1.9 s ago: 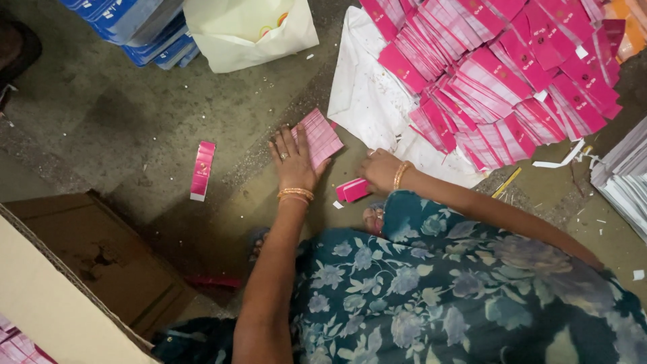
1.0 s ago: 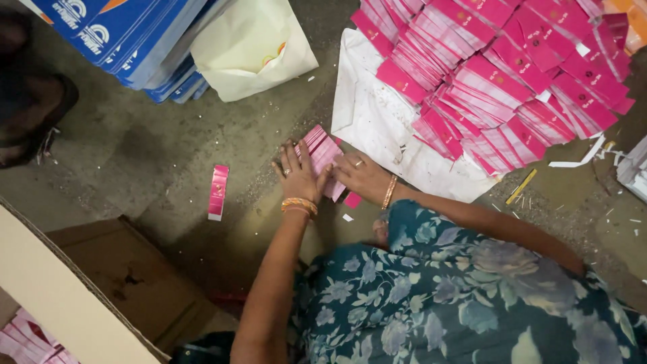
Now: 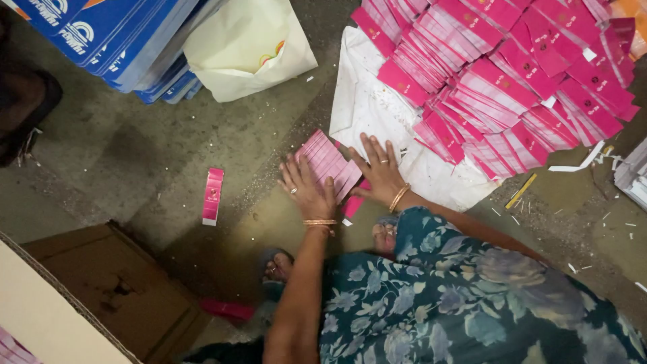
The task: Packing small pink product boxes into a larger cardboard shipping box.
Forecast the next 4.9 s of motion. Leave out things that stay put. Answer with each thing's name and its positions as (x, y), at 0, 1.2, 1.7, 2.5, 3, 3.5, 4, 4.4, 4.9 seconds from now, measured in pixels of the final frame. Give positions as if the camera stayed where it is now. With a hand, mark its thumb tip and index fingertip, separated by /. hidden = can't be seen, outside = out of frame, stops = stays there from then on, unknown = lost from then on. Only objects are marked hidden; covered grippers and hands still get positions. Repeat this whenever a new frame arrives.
thick stack of flat pink boxes: (329, 164) (327, 168) (324, 173) (322, 171) (322, 174) (320, 176) (324, 190) stops
single flat pink box: (355, 201) (355, 201) (355, 201) (355, 201) (353, 215) hidden hidden hidden hidden
left hand: (330, 176)/(300, 154) (332, 172)/(296, 154) (329, 176)/(293, 160) (326, 176)/(290, 159) (325, 177)/(291, 159) (324, 179)/(289, 161) (309, 174)/(289, 163) (313, 177)/(297, 168) (312, 176)/(297, 169)

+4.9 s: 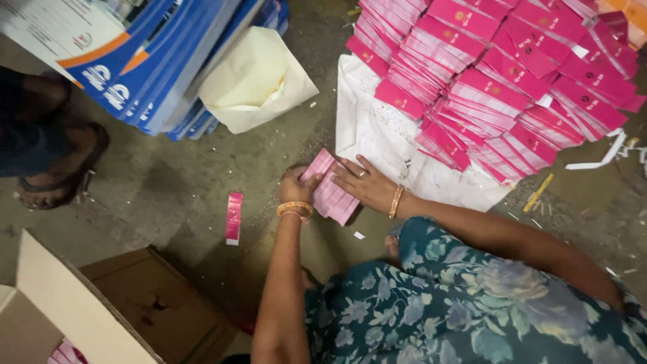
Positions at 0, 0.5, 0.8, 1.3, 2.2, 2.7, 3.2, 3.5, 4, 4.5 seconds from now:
thick stack of flat pink boxes: (333, 189) (330, 191) (329, 191) (330, 190) (332, 189) (332, 193) (334, 196) (334, 197) (336, 197) (330, 206)
thin bunch of flat pink boxes: hidden hidden hidden hidden hidden hidden (311, 153) (327, 126) (350, 99) (347, 115)
left hand: (321, 176)/(308, 171) (319, 174)/(305, 171) (323, 179)/(306, 170) (322, 174)/(304, 168) (322, 177)/(308, 168) (317, 176)/(308, 172) (308, 166)/(299, 165) (322, 126)/(319, 127) (334, 107)/(314, 96) (356, 220)/(297, 196)
right hand: (355, 191)/(335, 176) (343, 185)/(328, 169) (344, 184)/(328, 169) (347, 186)/(331, 169) (347, 183)/(329, 168) (345, 184)/(329, 167) (346, 184)/(334, 172) (347, 184)/(335, 173) (344, 182)/(332, 171) (349, 213)/(325, 177)

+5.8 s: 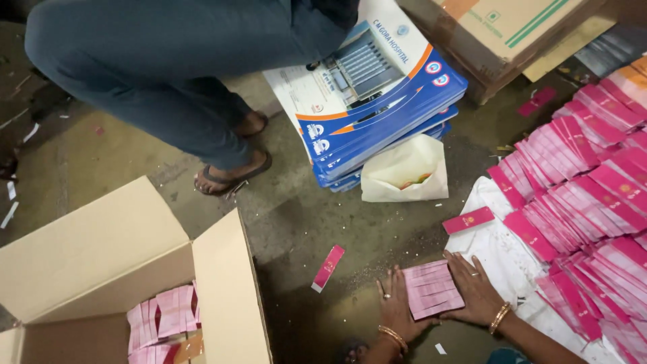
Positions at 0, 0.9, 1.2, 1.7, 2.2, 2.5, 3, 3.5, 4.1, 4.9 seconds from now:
thick stack of flat pink boxes: (433, 289) (434, 269) (437, 264) (434, 265) (414, 281) (410, 279) (413, 280) (411, 284) (424, 224) (411, 243)
rubber band: hidden hidden hidden hidden hidden hidden hidden hidden (455, 155) (466, 212)
left hand: (442, 322)/(397, 269) (443, 293)/(415, 246) (452, 289)/(420, 242) (431, 287)/(415, 253) (399, 281)/(395, 266) (411, 301)/(395, 269) (415, 305)/(396, 270) (412, 308)/(394, 272) (432, 236)/(434, 211) (386, 276)/(417, 206)
right hand: (439, 315)/(446, 250) (434, 296)/(441, 242) (460, 304)/(466, 257) (475, 300)/(477, 257) (486, 222)/(466, 208) (417, 177)/(413, 171) (410, 187)/(416, 181) (416, 175)/(414, 170) (463, 160)/(463, 148) (513, 195)/(512, 202)

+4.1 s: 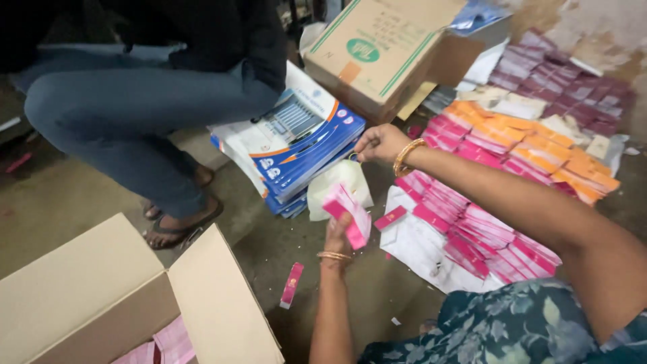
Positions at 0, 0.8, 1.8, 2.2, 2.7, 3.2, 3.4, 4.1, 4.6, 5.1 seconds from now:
thick stack of flat pink boxes: (347, 214) (334, 206) (363, 207) (372, 210) (350, 196) (331, 190) (329, 187) (415, 209) (358, 181) (392, 129)
rubber band: (355, 158) (361, 176) (385, 166) (368, 193) (369, 187) (370, 181) (370, 178) hidden hidden hidden
left hand: (353, 218)/(353, 206) (319, 224)/(334, 185) (360, 228)/(360, 181) (384, 212)/(373, 187) (350, 184)/(355, 186) (331, 183)/(331, 185) (350, 190)/(306, 193) (413, 234)/(389, 193) (381, 200)/(339, 177) (413, 160)/(356, 118)
right hand: (361, 160)/(359, 153) (382, 159)/(383, 164) (387, 132)/(392, 148) (378, 185)/(376, 183) (393, 201)/(395, 205) (393, 170)/(353, 138) (373, 184)/(360, 143) (385, 173)/(387, 175) (375, 206)/(342, 158) (403, 144)/(383, 88)

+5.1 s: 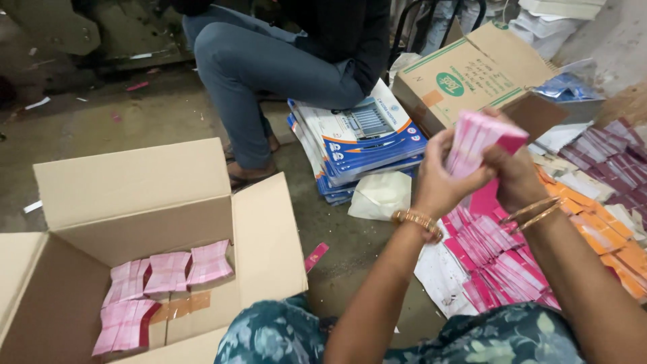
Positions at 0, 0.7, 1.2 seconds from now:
thick stack of flat pink boxes: (482, 145) (450, 120) (186, 246)
left hand: (493, 173)/(452, 131) (468, 133)/(416, 84) (185, 230)/(178, 232)

